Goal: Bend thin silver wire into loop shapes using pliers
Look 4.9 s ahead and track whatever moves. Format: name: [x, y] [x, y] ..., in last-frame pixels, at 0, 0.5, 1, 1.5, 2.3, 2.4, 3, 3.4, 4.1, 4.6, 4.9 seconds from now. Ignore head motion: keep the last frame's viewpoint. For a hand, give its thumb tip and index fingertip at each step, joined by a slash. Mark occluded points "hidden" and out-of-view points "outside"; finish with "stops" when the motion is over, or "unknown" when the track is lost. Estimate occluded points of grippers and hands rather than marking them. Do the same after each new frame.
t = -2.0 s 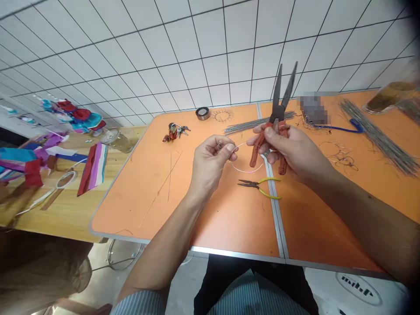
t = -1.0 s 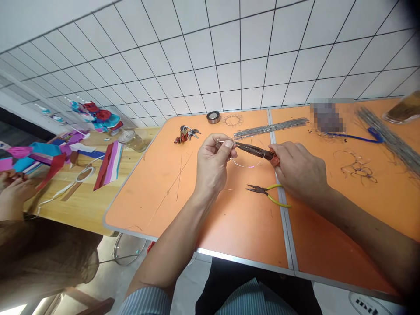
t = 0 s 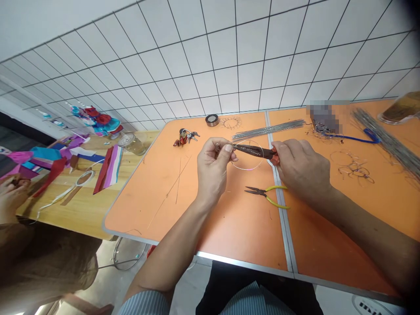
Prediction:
right hand: [277, 155]/[275, 148] [278, 154]/[276, 148] [279, 155]/[275, 146] [279, 155]/[275, 146] [281, 153]/[277, 143] [281, 152]/[277, 144] [279, 151]/[282, 157] [280, 154]/[279, 158] [279, 157]/[273, 142] [281, 157]/[275, 149] [282, 155]/[278, 152]

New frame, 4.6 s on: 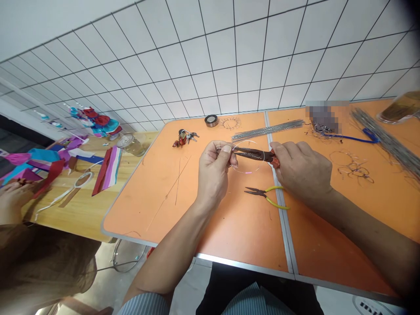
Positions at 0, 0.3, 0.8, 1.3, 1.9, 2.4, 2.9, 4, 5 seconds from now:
red-handled long-nose pliers: [267, 157] [266, 156] [266, 156] [265, 158] [266, 158] [264, 161] [256, 165] stops
right hand: [280, 157]/[275, 149] [281, 156]/[278, 152] [279, 154]/[281, 158] [277, 155]/[281, 161] [278, 157]/[274, 146] [275, 161]/[267, 154] [256, 174]/[269, 184] [259, 174]/[265, 182] [255, 174]/[265, 183]

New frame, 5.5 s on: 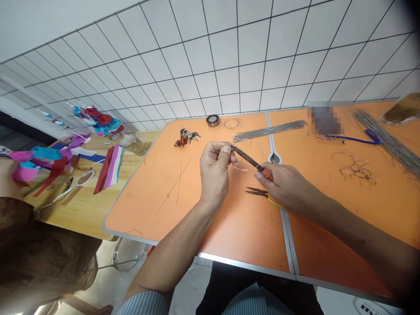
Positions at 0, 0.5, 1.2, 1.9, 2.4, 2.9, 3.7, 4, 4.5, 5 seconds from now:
red-handled long-nose pliers: [259, 167] [258, 167] [273, 151] [276, 157] [283, 150] [280, 153] [281, 151] [280, 152] [278, 156] [286, 150]
thin silver wire loop piece: [247, 157] [245, 156] [246, 152] [259, 176] [261, 174] [259, 174] [257, 174] [257, 174] [258, 176] [260, 173]
left hand: [231, 143]/[230, 151] [228, 144]/[227, 151] [231, 139]/[228, 144] [262, 158]/[254, 159] [259, 154]/[257, 164] [262, 163]/[261, 165] [252, 152]/[250, 156] [254, 149]/[250, 159] [255, 149]/[253, 161] [257, 151]/[256, 157]
right hand: [257, 173]/[267, 182] [256, 173]/[264, 181] [273, 159]/[272, 163] [264, 169]/[268, 172] [268, 162]/[273, 165] [267, 165]/[270, 167] [267, 164]/[271, 166] [266, 166]/[268, 167] [265, 167]/[270, 171] [268, 164]/[271, 165]

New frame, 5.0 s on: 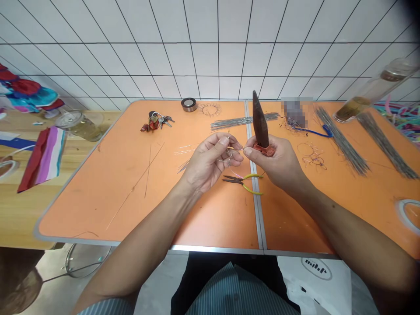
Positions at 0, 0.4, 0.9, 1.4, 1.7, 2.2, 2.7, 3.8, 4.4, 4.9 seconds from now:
red-handled long-nose pliers: [262, 136] [262, 137] [258, 143] [255, 147] [254, 148] [254, 149] [255, 147] [254, 147] [252, 149] [256, 144]
left hand: [235, 135]/[233, 143] [231, 133]/[234, 141] [241, 147]/[237, 140] [241, 149]/[237, 154] [240, 148]/[237, 156] [243, 152]/[238, 155] [238, 151]/[237, 154] [239, 149]/[236, 158] [241, 151]/[236, 159] [232, 143]/[231, 151]
right hand: [245, 150]/[248, 152] [243, 151]/[248, 152] [244, 152]/[246, 154] [242, 151]/[246, 157] [240, 151]/[245, 158] [242, 153]/[246, 158] stops

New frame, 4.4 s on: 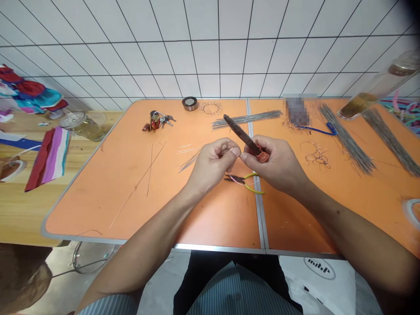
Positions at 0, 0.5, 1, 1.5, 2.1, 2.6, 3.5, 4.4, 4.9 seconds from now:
red-handled long-nose pliers: [254, 148] [258, 143] [280, 121] [263, 139] [248, 151] [245, 150] stops
thin silver wire loop piece: [239, 165] [236, 162] [233, 150] [222, 137] [220, 135] [225, 135] stops
left hand: [242, 149]/[238, 158] [234, 142]/[233, 150] [222, 131]/[219, 142] [209, 119]/[204, 132] [206, 115]/[204, 129] [205, 116]/[205, 128] [206, 117]/[207, 130] [203, 113]/[203, 129] [203, 114]/[203, 129]
right hand: [242, 156]/[252, 159] [244, 153]/[250, 159] [262, 123]/[260, 131] [258, 151]/[250, 153] [253, 165]/[252, 165] [248, 164]/[251, 170] [247, 164]/[252, 171] [248, 159]/[241, 155] [246, 158]/[248, 165]

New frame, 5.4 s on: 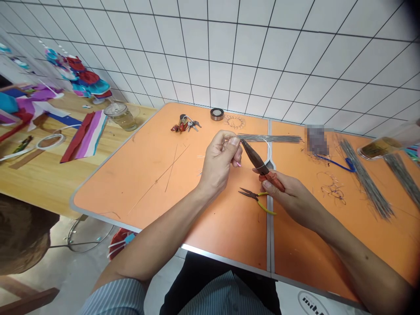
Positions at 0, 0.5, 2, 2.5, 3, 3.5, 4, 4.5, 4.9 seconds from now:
red-handled long-nose pliers: [263, 169] [262, 169] [263, 167] [263, 167] [263, 168] [270, 163] stops
right hand: [262, 180]/[261, 187] [260, 179]/[253, 177] [265, 177]/[259, 175] [264, 178]/[267, 186] [265, 177]/[256, 167] [279, 170]/[273, 151] [280, 172]/[271, 153] [275, 174]/[266, 158] [277, 170]/[271, 155]

